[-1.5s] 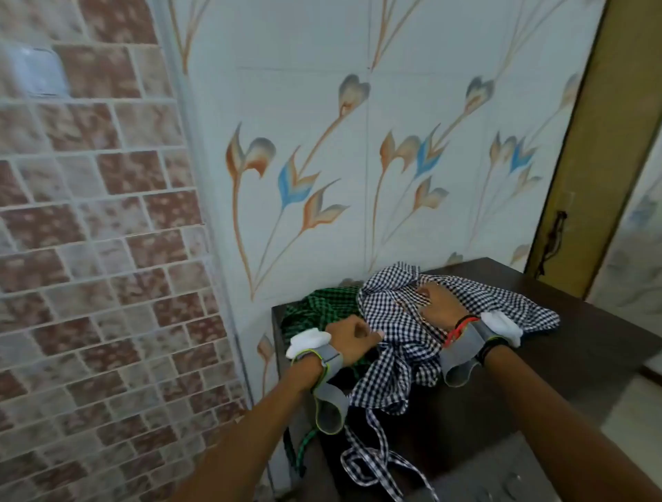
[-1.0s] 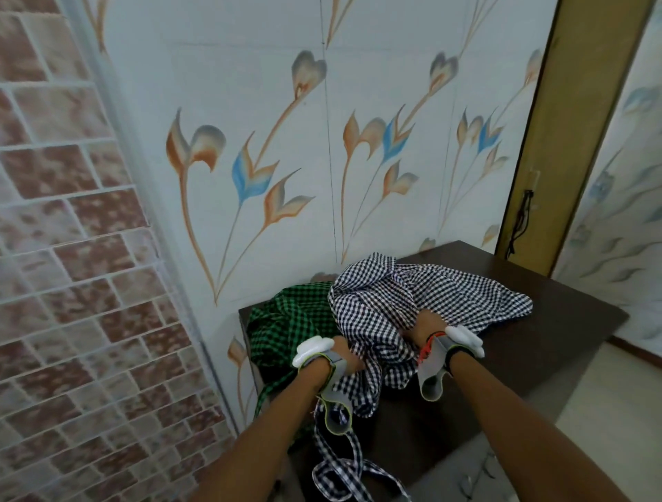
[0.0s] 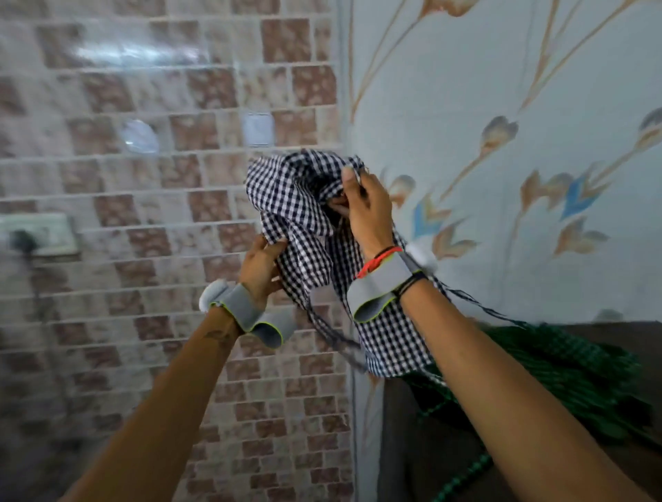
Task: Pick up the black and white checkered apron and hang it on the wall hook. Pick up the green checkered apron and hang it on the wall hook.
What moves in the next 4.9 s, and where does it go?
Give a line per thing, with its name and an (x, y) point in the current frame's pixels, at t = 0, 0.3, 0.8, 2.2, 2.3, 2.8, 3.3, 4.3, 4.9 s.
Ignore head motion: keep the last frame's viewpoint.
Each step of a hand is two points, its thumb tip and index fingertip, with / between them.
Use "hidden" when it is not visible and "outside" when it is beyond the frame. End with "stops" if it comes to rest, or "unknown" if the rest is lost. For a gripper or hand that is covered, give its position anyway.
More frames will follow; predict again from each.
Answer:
black and white checkered apron: (336, 254) (219, 415) (94, 472) (87, 232) (101, 234) (128, 366) stops
green checkered apron: (548, 378) (548, 378) (548, 378) (548, 378) (548, 378) (548, 378) (548, 378) (493, 353) (343, 354)
left hand: (269, 242)/(268, 234) (155, 283)/(167, 290) (85, 347)/(95, 348) (110, 117)/(114, 135) (114, 127)/(114, 145) (136, 204)/(133, 213) (228, 308)/(234, 311) (428, 400)/(408, 396) (261, 307)/(256, 323)
right hand: (328, 182)/(321, 193) (182, 280)/(190, 301) (152, 337)/(157, 349) (141, 119)/(151, 139) (144, 128)/(154, 147) (150, 201)/(158, 210) (256, 309)/(258, 317) (475, 380)/(501, 360) (335, 365)/(341, 371)

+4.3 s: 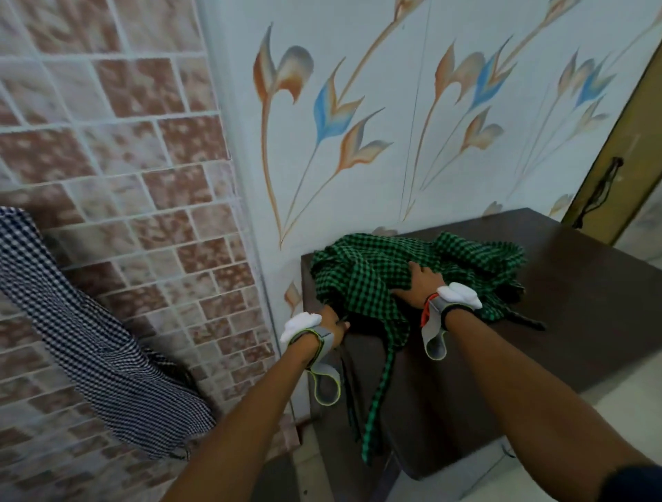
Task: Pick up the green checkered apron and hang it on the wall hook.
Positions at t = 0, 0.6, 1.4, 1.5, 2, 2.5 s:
green checkered apron: (414, 269) (272, 302) outside outside outside (47, 182)
left hand: (349, 321)/(329, 319) (111, 260)/(111, 282) outside outside outside outside
right hand: (392, 291)/(415, 266) (245, 306)/(253, 310) outside (11, 221)/outside (1, 25)/(13, 54) outside

